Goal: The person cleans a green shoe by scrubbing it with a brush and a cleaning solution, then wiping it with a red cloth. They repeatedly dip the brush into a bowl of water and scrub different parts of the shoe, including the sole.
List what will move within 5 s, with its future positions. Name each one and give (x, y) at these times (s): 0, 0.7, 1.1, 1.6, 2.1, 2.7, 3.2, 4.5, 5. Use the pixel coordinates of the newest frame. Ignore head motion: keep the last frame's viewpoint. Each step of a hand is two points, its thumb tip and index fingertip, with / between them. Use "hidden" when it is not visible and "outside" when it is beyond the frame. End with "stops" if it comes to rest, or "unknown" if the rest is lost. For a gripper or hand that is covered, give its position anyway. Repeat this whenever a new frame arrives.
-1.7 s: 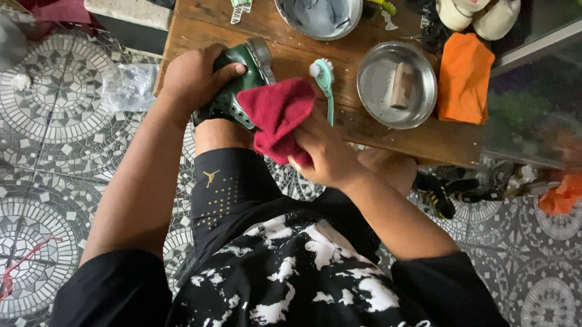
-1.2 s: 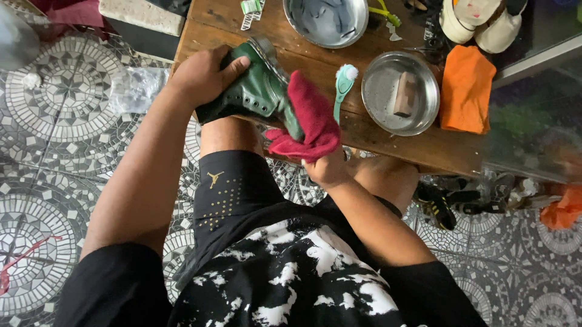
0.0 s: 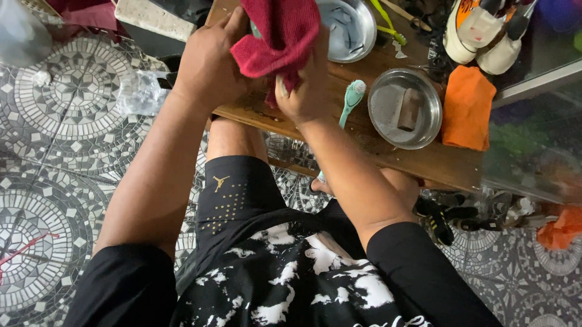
green leather boot: (253, 35) (241, 26) (246, 51) (247, 64) (248, 77) (258, 83) (251, 85) (195, 61) (232, 90)
red cloth: (277, 41) (283, 51) (262, 37) (255, 41) (286, 97) (303, 73) (303, 73) (277, 80) (297, 97)
mint green long-handled brush: (343, 120) (343, 120) (343, 120) (343, 120) (343, 120) (343, 120) (388, 105) (431, 126) (431, 126)
left hand: (272, 66)/(251, 19) (265, 54)/(224, 10) (264, 58)/(245, 23) (256, 79)/(248, 51) (261, 90)/(247, 50) (268, 104)/(286, 81) (262, 110)/(277, 81) (246, 90)/(209, 44) (246, 137)/(222, 69)
right hand: (289, 66)/(289, 31) (273, 91)/(270, 70) (257, 3)/outside (264, 46)/(261, 24) (290, 114)/(288, 100) (340, 140)/(355, 133) (394, 141)/(393, 139) (271, 116)/(284, 94) (298, 141)/(297, 127)

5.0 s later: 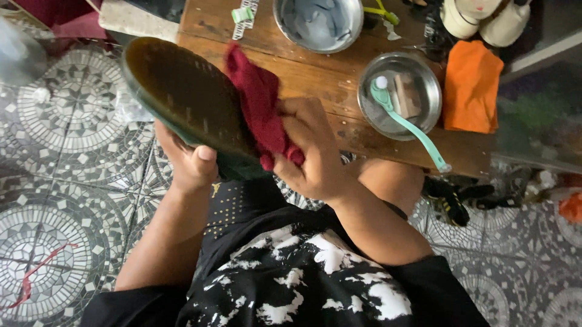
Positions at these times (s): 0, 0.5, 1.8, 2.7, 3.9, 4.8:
green leather boot: (193, 104) (288, 162) (259, 162) (297, 205) (298, 204) (306, 199)
red cloth: (261, 107) (315, 94) (366, 124) (325, 172) (348, 191) (360, 182)
left hand: (214, 154)/(181, 83) (291, 178)/(289, 112) (260, 154)/(287, 116) (275, 177)/(318, 139) (250, 180)/(283, 159) (282, 177)/(322, 154)
right hand: (269, 153)/(267, 137) (310, 113)/(318, 78) (367, 162)/(386, 125) (319, 211)/(319, 180) (338, 203)/(335, 175) (344, 193)/(351, 165)

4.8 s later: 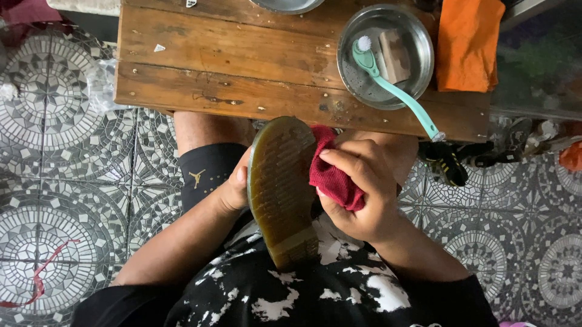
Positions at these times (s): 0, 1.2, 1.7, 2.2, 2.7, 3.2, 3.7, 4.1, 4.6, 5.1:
green leather boot: (283, 191) (283, 189) (285, 190) (281, 196) (287, 195) (292, 196) (290, 213) (291, 207) (296, 195) (279, 242)
red cloth: (332, 174) (398, 144) (381, 152) (318, 161) (324, 163) (330, 156) (313, 152) (314, 148) (365, 143) (291, 160)
left hand: (252, 170)/(297, 139) (250, 162)/(298, 137) (225, 163)/(263, 145) (256, 161)/(303, 135) (260, 162)/(302, 147) (277, 159)/(316, 152) (283, 164)/(306, 168) (277, 164)/(308, 166) (269, 167)/(308, 165) (266, 158)/(308, 138)
right hand: (319, 185)/(323, 153) (444, 149)/(426, 125) (414, 167)/(395, 135) (321, 189)/(324, 144) (320, 187)/(332, 147) (319, 193)/(315, 159) (303, 197)/(299, 161) (316, 182)/(312, 153) (361, 171)/(359, 133) (285, 224)/(261, 194)

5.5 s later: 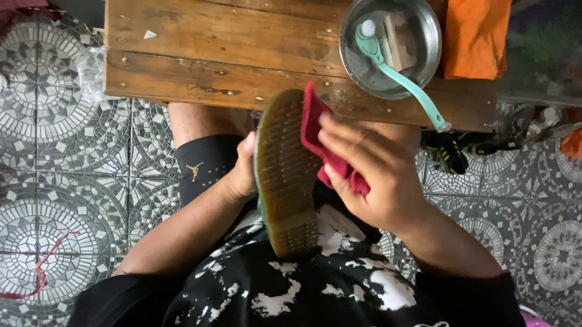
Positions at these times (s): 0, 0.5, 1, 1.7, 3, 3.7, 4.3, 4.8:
green leather boot: (285, 173) (212, 108) (159, 83) (199, 98) (264, 156) (281, 176) (279, 173) (281, 168)
red cloth: (326, 141) (296, 199) (276, 166) (319, 94) (292, 170) (294, 108) (294, 118) (311, 168)
left hand: (254, 136)/(295, 132) (172, 101)/(233, 78) (109, 78)/(175, 40) (71, 76)/(130, 24) (255, 121)/(260, 90) (279, 136)/(280, 100) (277, 140)/(279, 106) (281, 134)/(282, 100)
right hand: (321, 170)/(316, 138) (324, 250)/(290, 223) (294, 216)/(269, 200) (311, 126)/(361, 88) (276, 177)/(277, 172) (277, 102)/(284, 93) (279, 99)/(292, 99) (297, 156)/(310, 147)

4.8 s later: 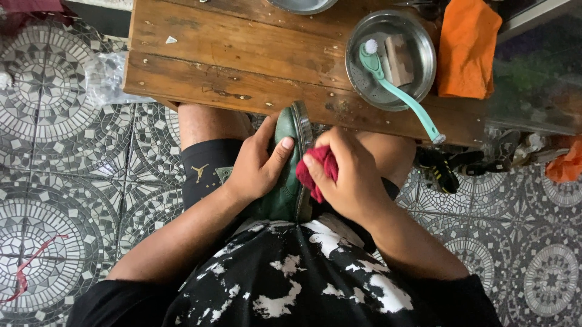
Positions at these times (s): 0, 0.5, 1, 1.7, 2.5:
green leather boot: (289, 168) (291, 164) (292, 171) (298, 169) (266, 140)
red cloth: (317, 169) (325, 172) (320, 121) (338, 146) (320, 198)
left hand: (291, 135)/(293, 106) (295, 135)/(297, 104) (296, 141)/(298, 109) (311, 148)/(309, 113) (271, 142)/(254, 87)
right hand: (306, 157)/(317, 149) (310, 157)/(326, 154) (297, 102)/(306, 100) (323, 128)/(331, 123) (312, 197)/(318, 186)

